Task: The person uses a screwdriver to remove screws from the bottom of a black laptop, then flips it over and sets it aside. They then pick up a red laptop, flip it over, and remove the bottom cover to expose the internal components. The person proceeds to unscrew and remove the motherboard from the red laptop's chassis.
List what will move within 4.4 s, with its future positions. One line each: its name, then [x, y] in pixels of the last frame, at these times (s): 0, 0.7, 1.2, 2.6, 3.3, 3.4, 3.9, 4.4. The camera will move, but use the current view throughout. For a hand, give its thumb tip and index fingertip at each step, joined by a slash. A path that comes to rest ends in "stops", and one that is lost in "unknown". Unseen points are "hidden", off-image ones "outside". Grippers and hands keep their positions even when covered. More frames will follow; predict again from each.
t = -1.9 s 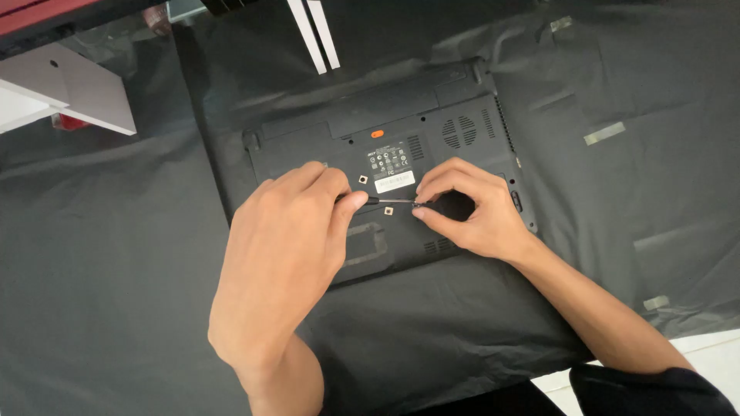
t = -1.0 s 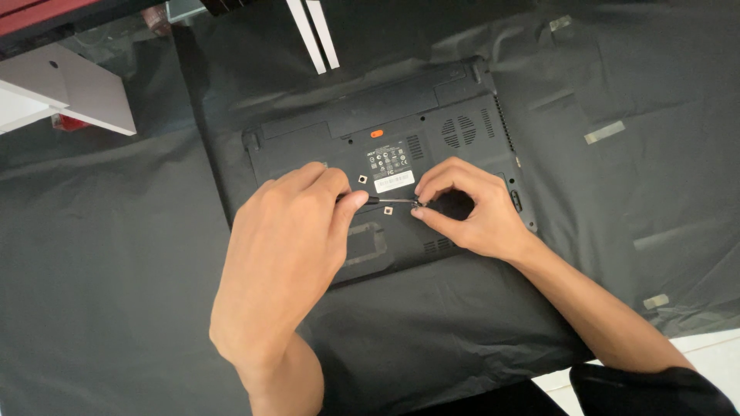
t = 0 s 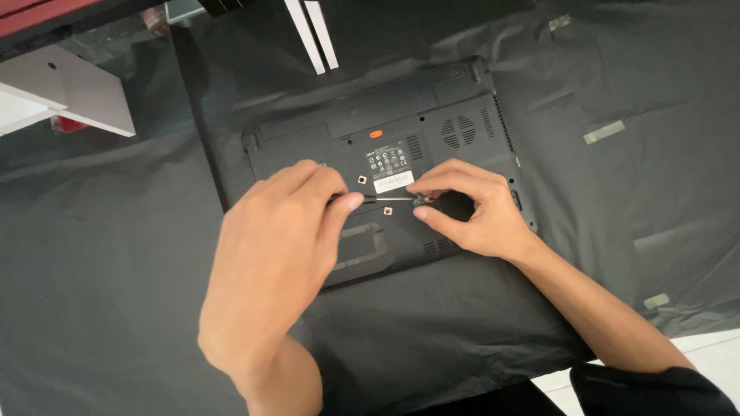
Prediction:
black-handled screwdriver: [367, 199] [359, 201] [356, 201] [377, 177] [388, 173] [389, 172] [427, 189] [463, 184]
cluster of small screws: [420, 201] [418, 205] [416, 206] [450, 172] [453, 168] [456, 165] [475, 192] [494, 194]
left hand: [352, 198]/[332, 202] [344, 195]/[320, 202] [340, 187]/[318, 200] [360, 176]/[335, 178] [372, 176]/[355, 165] [374, 181]/[359, 163] [419, 193]/[404, 186] [468, 196]/[436, 179]
right hand: [420, 212]/[413, 188] [417, 219]/[419, 195] [418, 221]/[418, 195] [477, 174]/[479, 164] [469, 168]/[470, 156] [470, 162]/[473, 151] [476, 163]/[472, 150] [469, 166]/[467, 148]

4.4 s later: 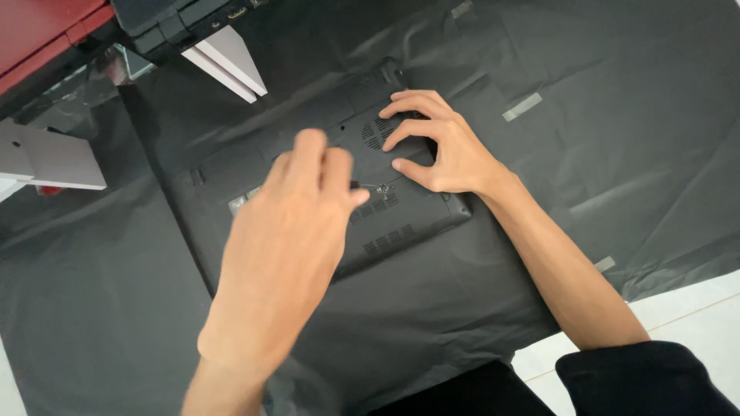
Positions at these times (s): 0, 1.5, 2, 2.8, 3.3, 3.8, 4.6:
black-handled screwdriver: hidden hidden hidden hidden [31, 360] [51, 353] outside
cluster of small screws: [383, 190] hidden hidden hidden [149, 237] [185, 223] [184, 221]
left hand: [360, 195]/[328, 184] [391, 191]/[396, 176] [353, 202]/[358, 198] [234, 218]/[217, 222] [171, 306]/[174, 310] [208, 279]/[209, 305] [229, 233]/[206, 233]
right hand: [399, 168]/[392, 152] [404, 175]/[390, 152] [399, 172]/[391, 147] [401, 172]/[392, 155] [400, 173]/[390, 133] [397, 174]/[389, 126] [404, 134]/[413, 88]

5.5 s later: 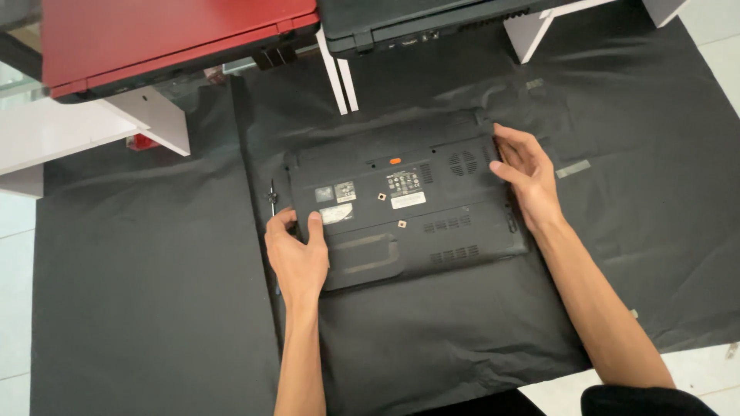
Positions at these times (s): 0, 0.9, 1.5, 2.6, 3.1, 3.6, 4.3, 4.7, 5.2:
black Acer laptop with white logo: [405, 198] [408, 194] [407, 182] [441, 191] [441, 196] [439, 197] [423, 204] [423, 200] [444, 197]
left hand: [314, 215]/[293, 213] [314, 215]/[299, 212] [311, 220]/[254, 192] [337, 240]/[314, 213] [306, 258]/[307, 186] [320, 222]/[300, 190] [297, 215]/[296, 202] [320, 219]/[306, 202] [349, 218]/[327, 193]
right hand: [492, 169]/[497, 128] [498, 165]/[495, 143] [518, 166]/[523, 123] [549, 168]/[539, 116] [541, 173]/[535, 121] [537, 165]/[525, 140] [519, 161]/[516, 146] [517, 157]/[515, 139] [531, 154]/[525, 136]

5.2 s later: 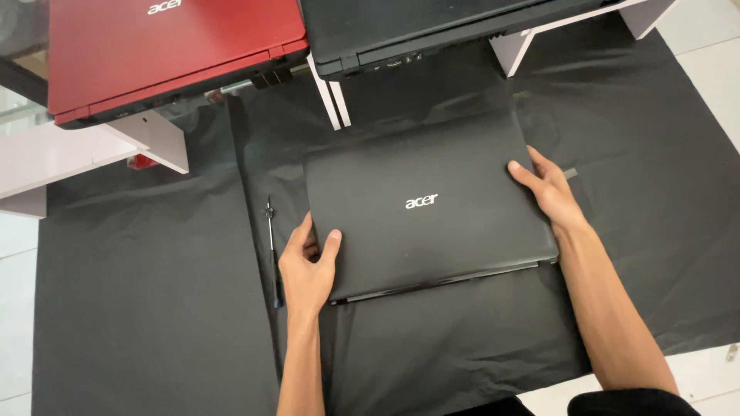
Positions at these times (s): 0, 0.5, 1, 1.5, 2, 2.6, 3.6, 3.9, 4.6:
black Acer laptop with white logo: [425, 208] [457, 203] [465, 199] [484, 184] [505, 173] [493, 174] stops
red Acer laptop: [173, 44] [173, 44] [173, 44] [173, 44] [173, 44] [173, 44] [142, 45] [141, 42] [104, 131]
black-handled screwdriver: [274, 254] [274, 254] [274, 254] [274, 254] [274, 254] [251, 252] [241, 255] stops
cluster of small screws: [269, 211] [269, 211] [269, 211] [269, 211] [269, 211] [257, 213] [240, 226] stops
left hand: [335, 232]/[314, 208] [368, 227]/[348, 199] [379, 220]/[356, 194] [398, 212]/[372, 192] [418, 202]/[399, 182] [263, 252]/[259, 255] [86, 126]/[147, 126] [111, 120]/[145, 118] [101, 225]/[125, 208]
right hand: [509, 164]/[503, 147] [530, 167]/[535, 157] [539, 158]/[560, 160] [553, 132]/[579, 122] [576, 124]/[599, 118] [351, 193]/[345, 171] [236, 76]/[238, 94] [244, 89]/[239, 99] [278, 127]/[269, 110]

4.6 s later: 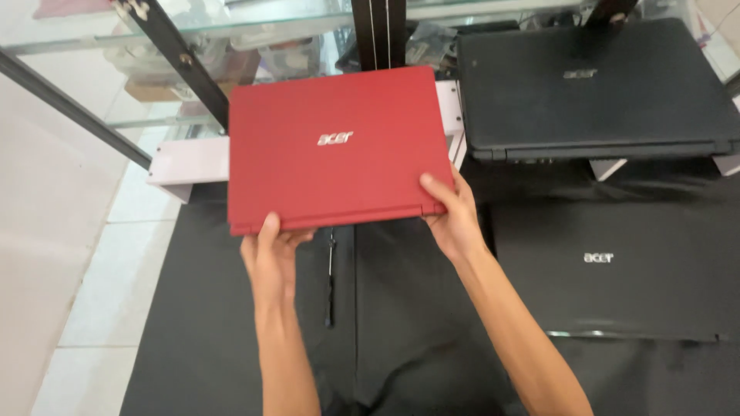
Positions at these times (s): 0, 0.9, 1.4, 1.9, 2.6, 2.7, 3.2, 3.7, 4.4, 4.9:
black Acer laptop with white logo: [601, 265] [601, 265] [601, 265] [609, 263] [620, 272] [604, 273] [445, 286] [332, 218] [360, 118] [365, 97]
red Acer laptop: [336, 148] [412, 313] [412, 316] [418, 323] stops
left hand: [270, 210]/[282, 201] [335, 323]/[331, 310] [355, 331]/[329, 309] [531, 284]/[507, 267] [525, 271]/[503, 264] [507, 273]/[486, 266] [341, 307]/[325, 299] [204, 256]/[192, 251] [251, 130]/[245, 130] [261, 109]/[257, 114]
right hand: [432, 173]/[420, 156] [473, 347]/[481, 340] [508, 340]/[523, 352] [686, 286]/[717, 293] [722, 317]/[726, 316] [708, 322]/[711, 318] [546, 322]/[554, 297] [449, 296]/[463, 219] [460, 179]/[456, 171] [460, 155]/[455, 149]

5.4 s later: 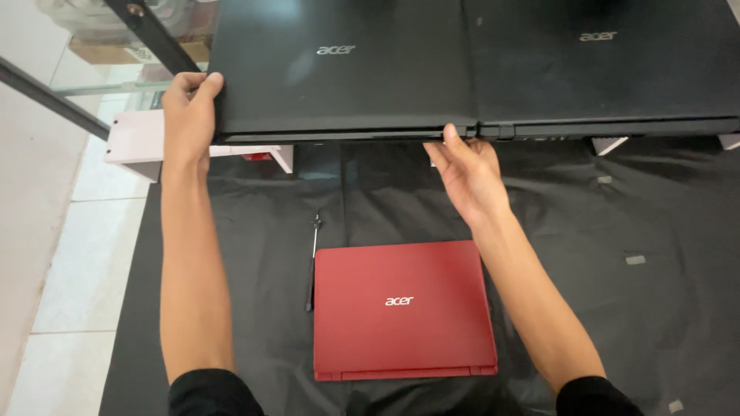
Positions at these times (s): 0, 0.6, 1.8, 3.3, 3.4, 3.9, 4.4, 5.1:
black Acer laptop with white logo: [341, 60] [346, 113] stops
red Acer laptop: [402, 309] [402, 309] [489, 280] [504, 271] [497, 269] [488, 270] stops
left hand: [214, 75]/[215, 79] [238, 213]/[228, 199] [391, 296]/[367, 285] [444, 347]/[410, 277] [436, 342]/[411, 281] [432, 341]/[411, 288] [432, 339]/[416, 290] [448, 344]/[435, 285]
right hand: [451, 131]/[443, 127] [451, 204]/[449, 173] [590, 280]/[569, 266] [579, 293]/[583, 236] [560, 298]/[568, 245] [544, 287]/[559, 257] [536, 300]/[558, 264] [498, 282]/[515, 232]

